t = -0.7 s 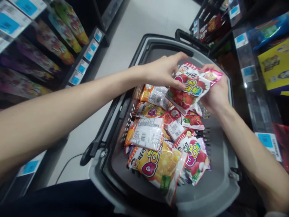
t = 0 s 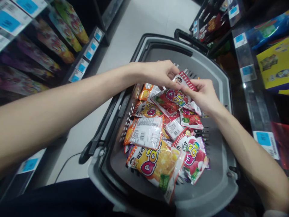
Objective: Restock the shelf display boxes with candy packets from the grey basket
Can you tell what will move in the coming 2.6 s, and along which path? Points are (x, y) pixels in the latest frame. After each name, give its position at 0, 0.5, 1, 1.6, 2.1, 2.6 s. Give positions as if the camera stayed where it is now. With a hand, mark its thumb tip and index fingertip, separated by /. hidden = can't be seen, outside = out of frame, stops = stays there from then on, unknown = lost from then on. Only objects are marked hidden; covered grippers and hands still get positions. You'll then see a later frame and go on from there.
left hand: (178, 90)/(177, 89) (182, 86)/(175, 87) (173, 93)/(167, 91) (173, 92)/(174, 89) (173, 88)/(176, 86) (175, 91)/(181, 77)
right hand: (178, 87)/(178, 92) (179, 84)/(181, 93) (175, 89)/(186, 99) (176, 90)/(177, 96) (177, 88)/(177, 87) (176, 91)/(176, 89)

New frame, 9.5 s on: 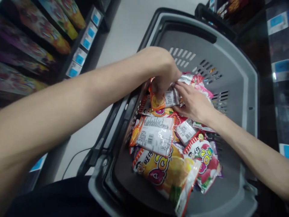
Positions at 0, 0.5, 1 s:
orange QQ candy packet: (165, 98) (193, 80) (220, 70)
left hand: (168, 95)/(168, 81) (210, 38)/(190, 68) (189, 74)/(184, 71)
right hand: (175, 106)/(173, 86) (202, 72)/(193, 67) (234, 59)/(221, 48)

